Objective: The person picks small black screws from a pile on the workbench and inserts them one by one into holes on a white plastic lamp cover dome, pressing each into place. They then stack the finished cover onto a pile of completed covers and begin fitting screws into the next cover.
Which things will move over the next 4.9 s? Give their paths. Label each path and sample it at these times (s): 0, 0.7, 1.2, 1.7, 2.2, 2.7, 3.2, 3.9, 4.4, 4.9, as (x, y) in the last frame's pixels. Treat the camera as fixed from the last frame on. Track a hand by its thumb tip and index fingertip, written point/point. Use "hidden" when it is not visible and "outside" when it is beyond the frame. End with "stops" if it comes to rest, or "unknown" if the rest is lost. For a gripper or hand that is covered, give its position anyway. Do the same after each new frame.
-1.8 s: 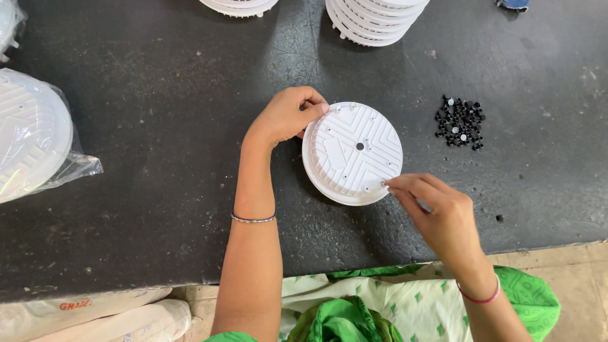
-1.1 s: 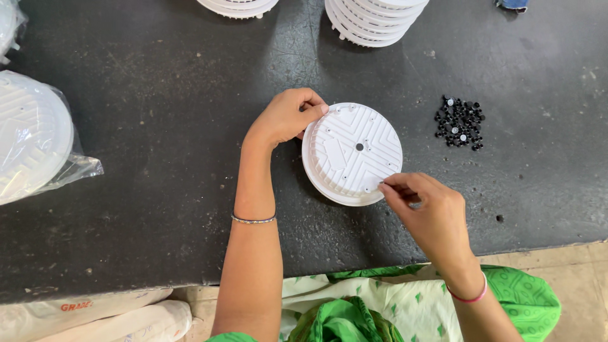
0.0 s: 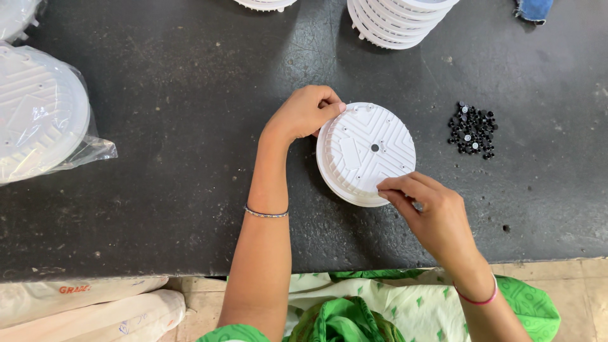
small screw: (378, 189) (382, 192) (382, 187) (381, 188) (369, 147) (357, 105) (353, 107) (357, 105) (366, 101) (374, 97)
right hand: (386, 194)/(385, 185) (392, 200)/(388, 191) (389, 196)/(390, 186) (386, 195)/(389, 186) (388, 144)/(391, 133) (362, 112)/(361, 101) (363, 115)/(360, 106) (364, 112)/(363, 101) (358, 110)/(364, 106) (378, 100)/(380, 92)

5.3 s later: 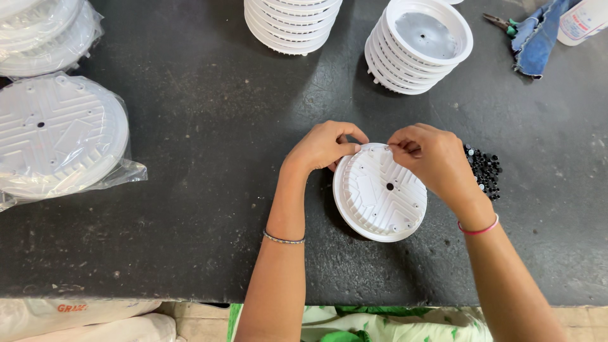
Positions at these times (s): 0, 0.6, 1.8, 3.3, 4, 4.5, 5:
white round lamp cover: (380, 191) (380, 190) (381, 190) (384, 191) (412, 208) (527, 10) (464, 25)
left hand: (360, 149)/(364, 142) (359, 150)/(364, 143) (359, 150)/(364, 142) (355, 154)/(353, 151) (403, 176)/(400, 166) (488, 42)/(508, 25) (432, 59)/(456, 51)
right hand: (393, 151)/(393, 143) (394, 151)/(392, 142) (391, 150)/(393, 144) (454, 186)/(452, 184) (463, 223)/(462, 220) stops

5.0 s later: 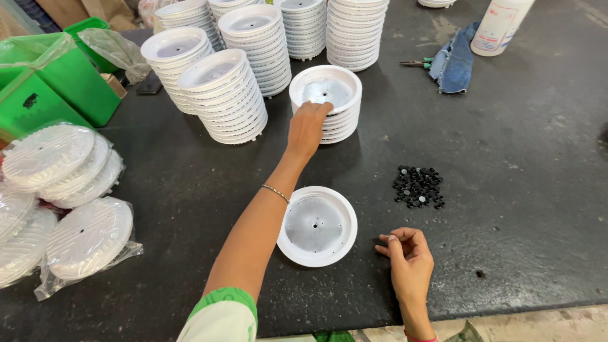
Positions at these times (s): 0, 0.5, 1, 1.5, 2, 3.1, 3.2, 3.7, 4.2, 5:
white round lamp cover: (326, 91) (324, 90) (319, 75) hidden hidden hidden hidden hidden hidden hidden
white round lamp cover: (315, 226) (315, 226) (315, 226) (315, 226) (344, 210) (338, 219) stops
stack of white lamp covers: (327, 110) (327, 106) (322, 87) (321, 103) stops
small screw: hidden hidden hidden hidden (384, 230) (353, 201) (351, 202) (348, 201) (349, 205) (350, 205)
left hand: (317, 118)/(330, 108) (329, 132)/(348, 118) (330, 108)/(347, 92) (273, 211)/(292, 209) (309, 202)/(314, 197) (312, 189)/(314, 186) stops
right hand: (393, 236)/(392, 234) (391, 236)/(391, 235) (390, 235)/(390, 231) (387, 234)/(387, 230) (394, 233)/(395, 227) (361, 201)/(358, 197) (357, 202)/(354, 197) (355, 204)/(349, 198) (360, 206)/(352, 201) (360, 214)/(353, 205)

